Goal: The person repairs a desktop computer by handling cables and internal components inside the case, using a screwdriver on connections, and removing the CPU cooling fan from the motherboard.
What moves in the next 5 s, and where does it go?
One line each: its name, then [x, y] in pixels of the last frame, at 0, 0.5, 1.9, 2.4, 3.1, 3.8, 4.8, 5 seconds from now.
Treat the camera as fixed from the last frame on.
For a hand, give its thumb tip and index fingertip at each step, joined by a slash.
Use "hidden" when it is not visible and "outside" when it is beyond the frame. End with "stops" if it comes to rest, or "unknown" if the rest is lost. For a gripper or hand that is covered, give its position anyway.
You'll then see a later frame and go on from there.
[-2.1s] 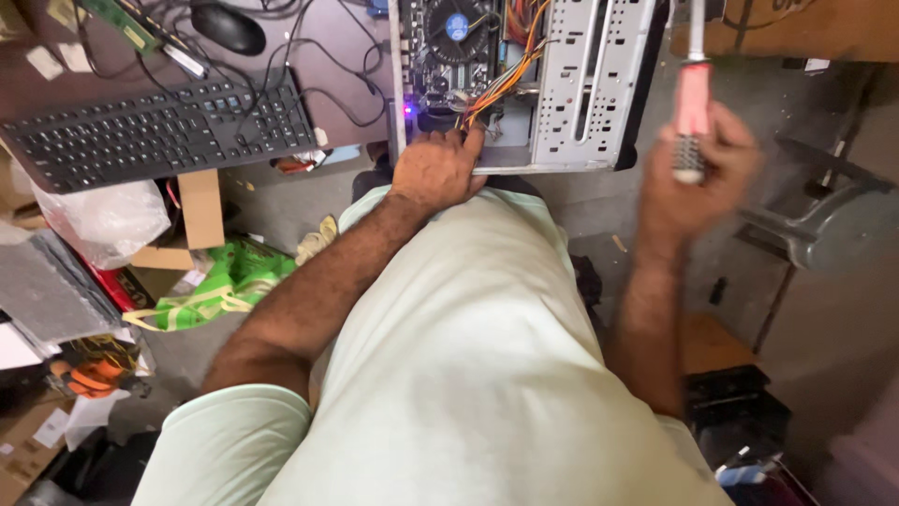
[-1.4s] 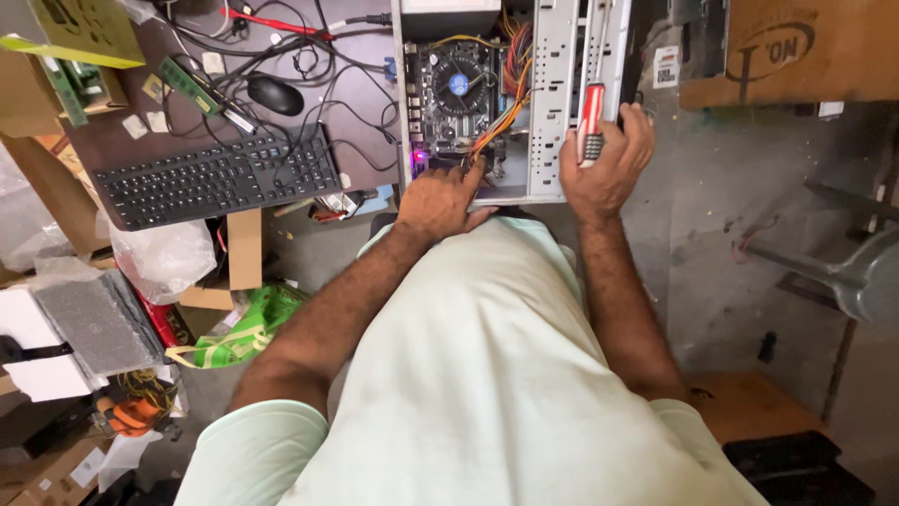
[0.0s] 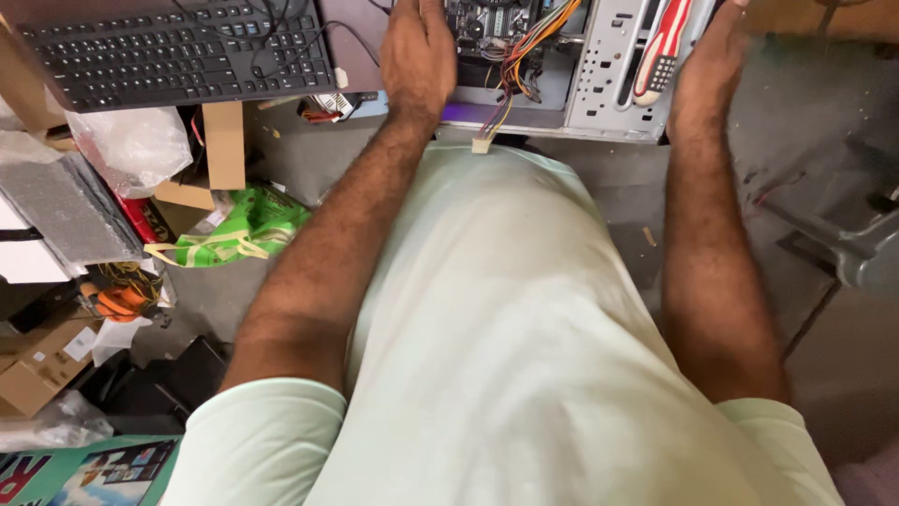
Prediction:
open desktop computer case: [562, 56] [567, 43] outside outside outside outside outside outside
left hand: outside/[425, 5] outside outside outside outside outside outside outside
right hand: [744, 7]/[705, 3] [731, 6]/[690, 14] outside outside outside outside outside outside

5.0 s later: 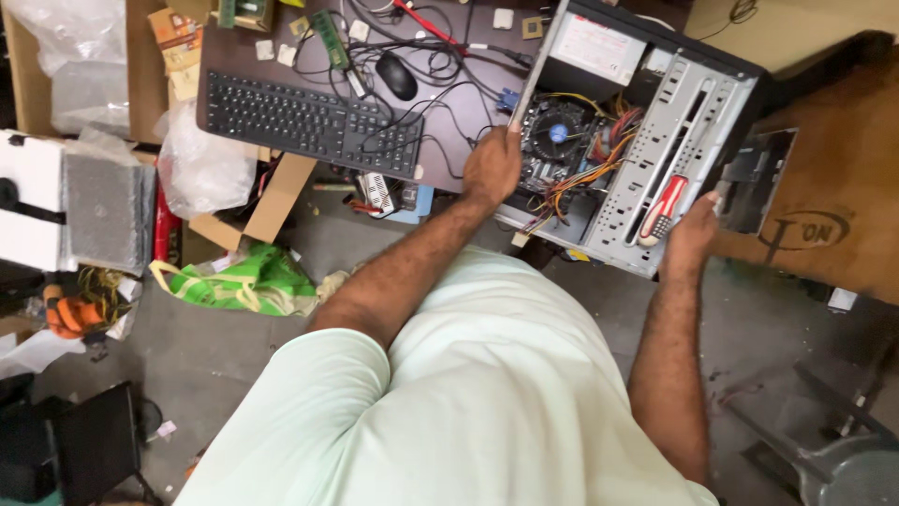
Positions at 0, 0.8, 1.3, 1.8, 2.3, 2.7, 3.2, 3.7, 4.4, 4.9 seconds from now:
left hand: [512, 127]/[508, 139] [408, 152]/[389, 132] [413, 145]/[393, 137] [412, 145]/[393, 139] [410, 145]/[391, 139] [408, 145]/[388, 138] [409, 148]/[389, 138] [412, 148]/[388, 134] [425, 134]/[409, 129] [511, 89]/[498, 108]
right hand: [715, 194]/[682, 189] [715, 192]/[693, 191] [719, 191]/[693, 191] [717, 191]/[693, 194] [720, 192]/[696, 193] [718, 191]/[693, 191] [718, 187]/[697, 189] [718, 189]/[697, 191] [719, 189]/[696, 189] [719, 183]/[705, 186]

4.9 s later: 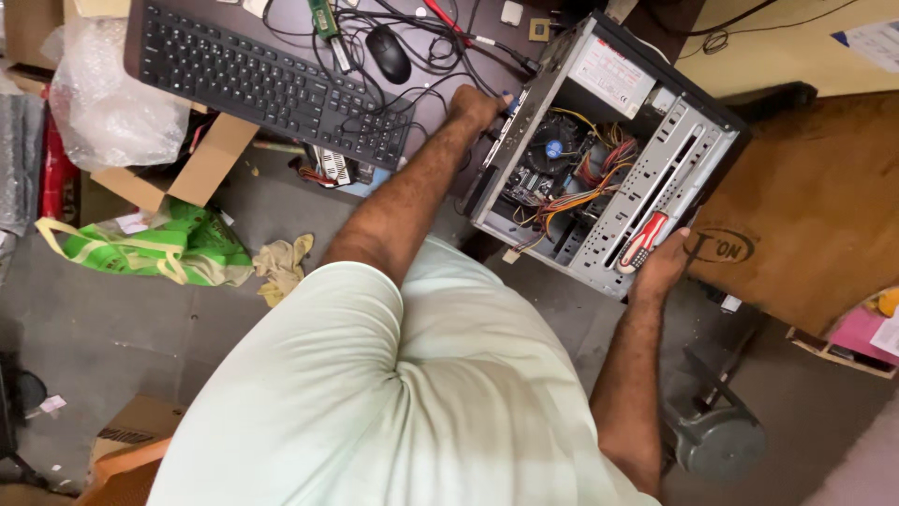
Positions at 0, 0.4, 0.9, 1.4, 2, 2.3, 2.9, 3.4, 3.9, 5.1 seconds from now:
left hand: [509, 98]/[491, 114] [517, 102]/[497, 107] [508, 92]/[493, 97] [494, 89]/[484, 91] [495, 90]/[486, 94] [493, 91]/[483, 95] [509, 100]/[499, 103] stops

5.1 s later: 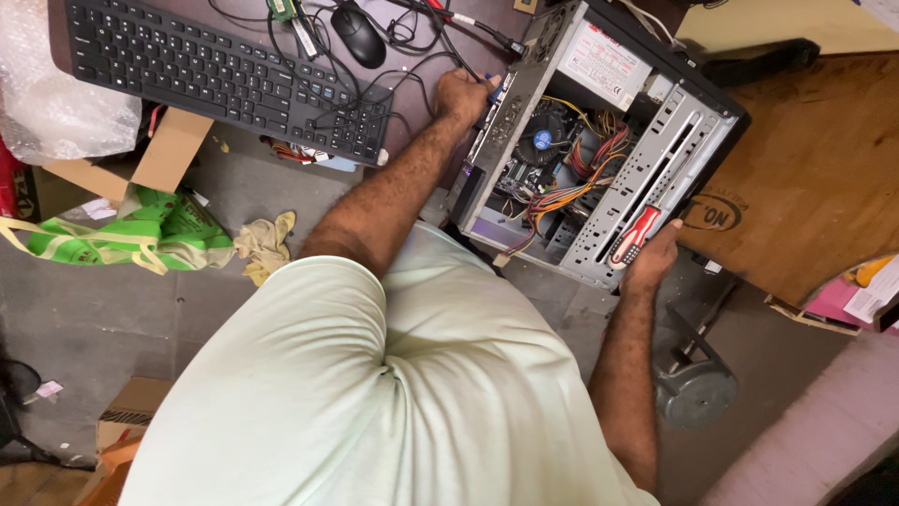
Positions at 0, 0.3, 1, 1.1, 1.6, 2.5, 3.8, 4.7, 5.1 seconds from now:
open desktop computer case: [600, 149] [601, 149] [599, 151] [600, 151] [598, 151] [583, 181] [581, 159] [581, 167] [575, 181]
black VGA cable with blue plug: [492, 89] [493, 89] [491, 92] [490, 92] [487, 89] [481, 85] [479, 82] [472, 81] [479, 94]
left hand: [498, 80]/[488, 83] [499, 80]/[488, 83] [496, 82]/[486, 84] [495, 79]/[486, 82] [490, 75]/[483, 81] [481, 73]/[473, 80] [486, 73]/[478, 77] [483, 85]/[468, 87] [405, 145]/[378, 120]
right hand: [680, 223]/[651, 215] [680, 224]/[651, 216] [677, 225]/[649, 216] [677, 225]/[648, 216] [675, 225]/[648, 217] [675, 229]/[643, 237] [664, 226]/[638, 211] [657, 228]/[627, 221] [656, 230]/[628, 223]

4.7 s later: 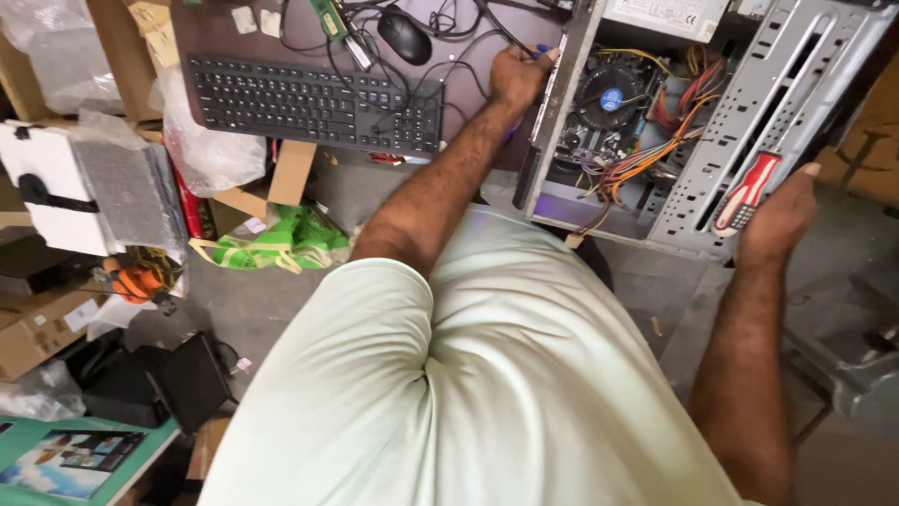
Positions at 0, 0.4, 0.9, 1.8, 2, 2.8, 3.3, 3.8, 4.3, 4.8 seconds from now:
open desktop computer case: [691, 115] [690, 134] [685, 148] [700, 195] [704, 192] [711, 185] [708, 180] [707, 169] stops
left hand: [556, 55]/[542, 62] [478, 139]/[450, 122] [452, 144]/[418, 131] [587, 96]/[561, 80] [590, 97]/[562, 85] [593, 102]/[574, 96] [585, 101]/[570, 106] [588, 98]/[572, 95] stops
right hand: [814, 169]/[769, 169] [815, 173]/[772, 170] [816, 176]/[771, 174] [826, 185]/[787, 184] [821, 183]/[784, 182] [819, 186]/[781, 179] stops

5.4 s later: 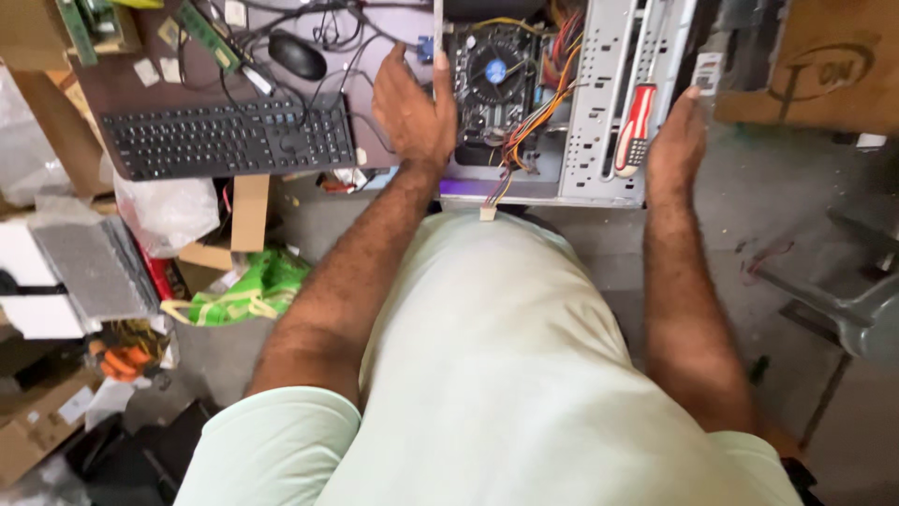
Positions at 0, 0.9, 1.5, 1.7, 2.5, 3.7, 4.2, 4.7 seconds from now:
open desktop computer case: [559, 90] [544, 78] [546, 86] [546, 86] [546, 86] [561, 77] [570, 73] [566, 58]
left hand: [443, 59]/[401, 40] [488, 87]/[443, 27] [493, 89]/[458, 32] [488, 88]/[452, 37] [473, 79]/[432, 32] [443, 47]/[422, 20] [443, 45]/[414, 12] [437, 38]/[405, 13]
right hand: [698, 91]/[687, 91] [704, 82]/[678, 81] outside unknown

